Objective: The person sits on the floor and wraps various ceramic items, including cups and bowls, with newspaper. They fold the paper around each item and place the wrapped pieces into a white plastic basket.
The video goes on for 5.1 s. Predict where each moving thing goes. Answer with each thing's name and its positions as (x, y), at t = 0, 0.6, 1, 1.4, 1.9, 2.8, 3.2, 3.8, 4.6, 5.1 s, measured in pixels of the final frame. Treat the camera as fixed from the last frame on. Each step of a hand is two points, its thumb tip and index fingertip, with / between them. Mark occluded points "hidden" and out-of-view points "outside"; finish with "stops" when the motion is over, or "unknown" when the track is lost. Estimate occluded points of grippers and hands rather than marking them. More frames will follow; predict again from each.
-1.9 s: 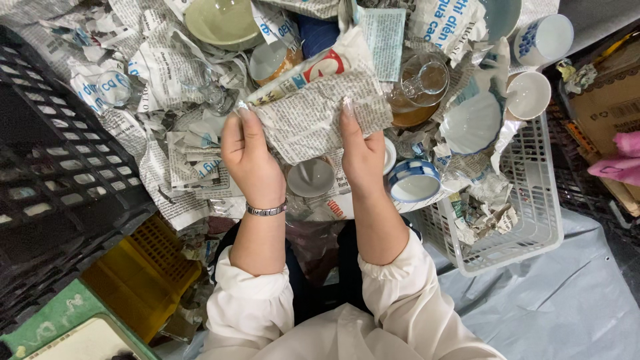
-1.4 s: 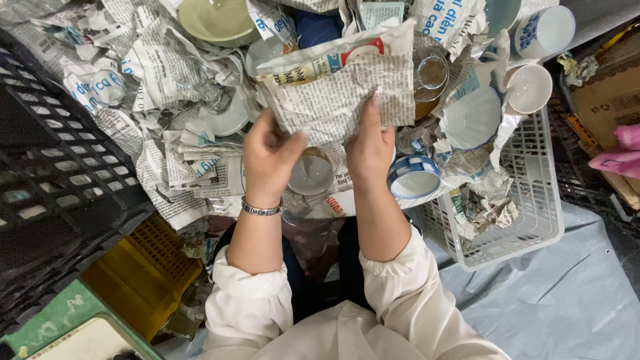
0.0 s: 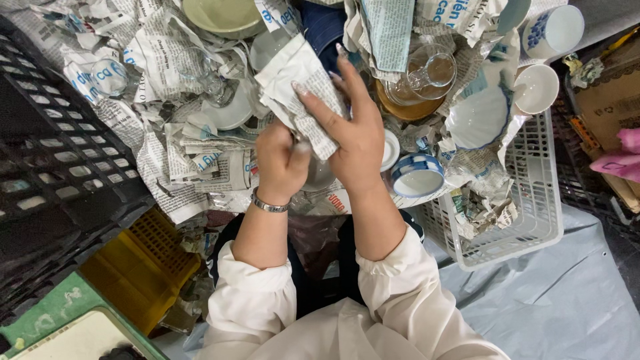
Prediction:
folded newspaper sheet with red print: (300, 95) (289, 96) (297, 114) (330, 119) (348, 106) (284, 122) (274, 124) (266, 127) (282, 100) (297, 102)
left hand: (301, 129)/(306, 123) (281, 111)/(284, 91) (307, 138)/(300, 120) (320, 135)/(317, 127) (314, 123)/(310, 121) (226, 117)/(235, 110) (200, 116)/(224, 119) (197, 116)/(232, 88) (262, 107)/(262, 96) (268, 113)/(276, 109)
right hand: (312, 117)/(303, 92) (370, 114)/(359, 67) (327, 124)/(328, 106) (338, 129)/(330, 115) (380, 102)/(370, 86) (321, 135)/(320, 129) (303, 129)/(318, 141) (307, 132)/(318, 144) (311, 126)/(312, 118) (312, 123)/(315, 131)

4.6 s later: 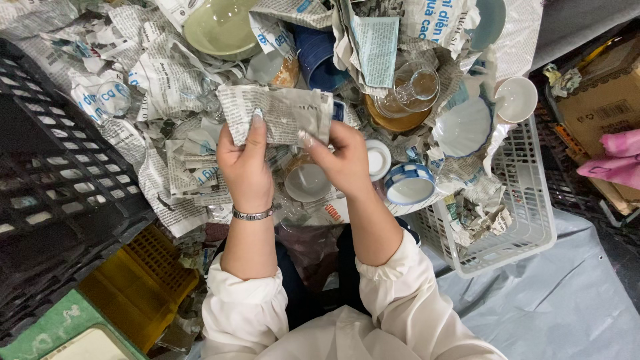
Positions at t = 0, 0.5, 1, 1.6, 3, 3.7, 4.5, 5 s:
folded newspaper sheet with red print: (275, 115) (290, 116) (287, 119) (295, 110) (302, 120) (306, 115) (293, 124) (288, 126)
left hand: (256, 123)/(255, 112) (262, 128)/(270, 124) (203, 141)/(238, 79) (257, 127)/(257, 103) (279, 123)/(258, 86) (289, 121)/(266, 81) (293, 131)/(286, 108) (281, 137)/(277, 112)
right hand: (304, 138)/(304, 130) (305, 135)/(308, 143) (308, 135)/(303, 142) (320, 131)/(309, 132) (302, 142)/(302, 117) (323, 126)/(327, 109) (316, 137)/(290, 112) (306, 139)/(305, 127)

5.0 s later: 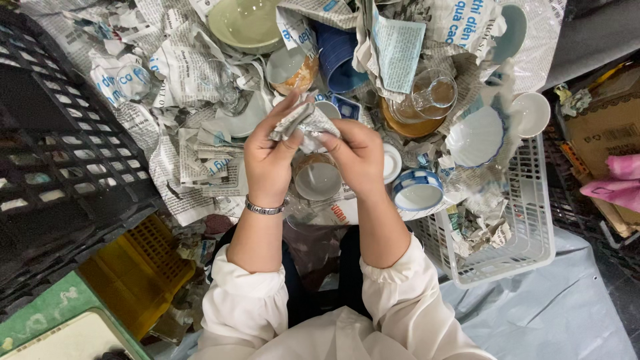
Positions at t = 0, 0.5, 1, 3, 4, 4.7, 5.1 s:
folded newspaper sheet with red print: (305, 124) (294, 139) (321, 137) hidden hidden hidden hidden
crumpled newspaper sheet with blue patch: hidden hidden hidden hidden hidden (252, 81) (150, 87)
left hand: (299, 134)/(296, 109) (287, 131)/(291, 118) (191, 123)/(240, 113) (249, 79)/(272, 63) (257, 87)/(276, 65) (276, 115)/(299, 99) (210, 122)/(241, 83)
right hand: (322, 138)/(321, 126) (310, 147)/(313, 135) (339, 178)/(347, 164) outside unknown

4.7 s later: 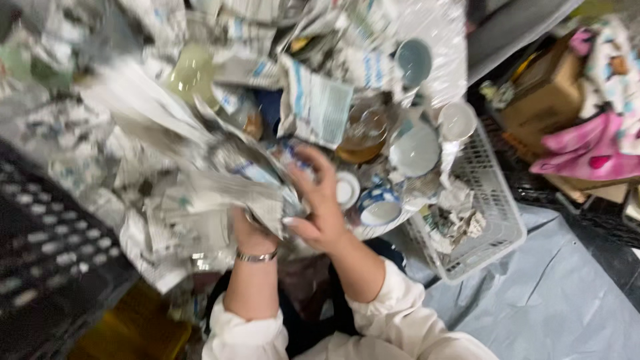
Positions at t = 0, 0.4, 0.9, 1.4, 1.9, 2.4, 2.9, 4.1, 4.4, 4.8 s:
crumpled newspaper sheet with blue patch: (200, 155) (105, 191) (129, 210) (192, 182) (294, 170) (283, 191) (265, 180) (237, 196) (241, 195) (251, 195)
brown ceramic vase: hidden hidden hidden (206, 177) (268, 169) (279, 167) hidden hidden hidden (279, 197)
left hand: (229, 178)/(247, 158) (168, 204)/(189, 162) (167, 231)/(190, 175) (238, 197)/(233, 182) (258, 200)/(258, 194) (257, 193)/(249, 180) (260, 317)/(251, 290) (253, 197)/(254, 189) (250, 192)/(252, 192) (249, 201)/(245, 190)
right hand: (292, 224)/(302, 166) (308, 179)/(354, 135) (299, 175)/(328, 135) (261, 218)/(276, 162) (307, 190)/(294, 183) (331, 170)/(311, 169) (342, 165)/(335, 148) (300, 196)/(291, 177) (307, 189)/(295, 172) (330, 164)/(313, 155)

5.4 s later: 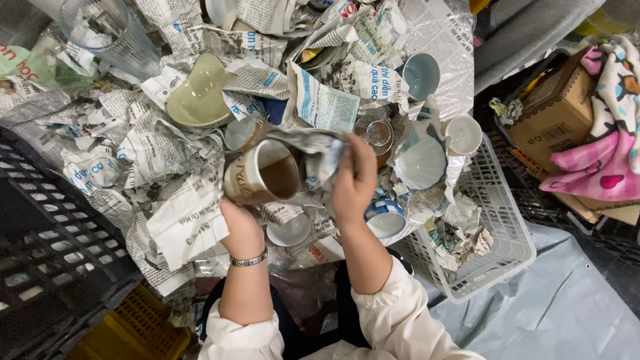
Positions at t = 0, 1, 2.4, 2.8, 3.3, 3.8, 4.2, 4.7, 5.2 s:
crumpled newspaper sheet with blue patch: (280, 155) (208, 166) (230, 170) (226, 171) (223, 173) (267, 164) (307, 129) (295, 166) (348, 329)
brown ceramic vase: (262, 174) (317, 148) (425, 141) (423, 137) (418, 149) stops
left hand: (225, 192)/(232, 180) (280, 185)/(253, 151) (231, 190)/(209, 180) (227, 195)/(204, 182) (228, 191)/(212, 179) (263, 204)/(258, 177) (220, 186)/(231, 161) (295, 228)/(298, 205) outside
right hand: (346, 153)/(349, 137) (350, 163)/(343, 141) (426, 137)/(433, 135) (406, 139)/(417, 142) (402, 148)/(425, 140) (310, 173)/(308, 149) (344, 149)/(343, 131) (312, 246)/(315, 218) (375, 337)/(367, 320)

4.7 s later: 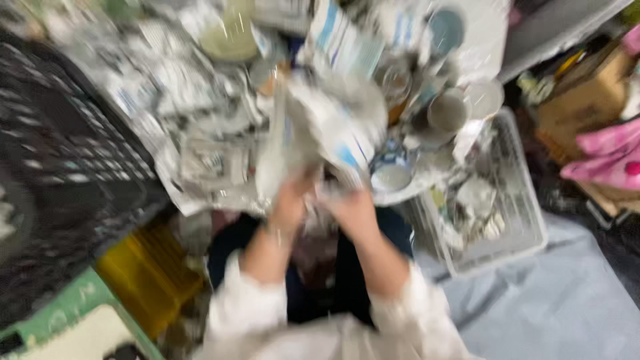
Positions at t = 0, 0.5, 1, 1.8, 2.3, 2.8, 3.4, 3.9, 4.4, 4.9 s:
crumpled newspaper sheet with blue patch: (320, 135) (349, 292) (346, 344) (352, 336) (354, 358) outside outside (371, 357) (376, 332) (381, 338)
left hand: (313, 190)/(318, 172) outside/(331, 330) outside (344, 341)/(340, 322) (343, 355)/(335, 317) outside/(364, 354) outside outside/(387, 347) outside/(385, 341) outside/(372, 329)
right hand: (326, 211)/(331, 187) (372, 308)/(367, 293) (368, 358)/(375, 304) (392, 331)/(390, 304) (405, 343)/(405, 312) outside (407, 338)/(415, 336) (409, 327)/(418, 292) (437, 286)/(429, 276) (421, 339)/(437, 284)

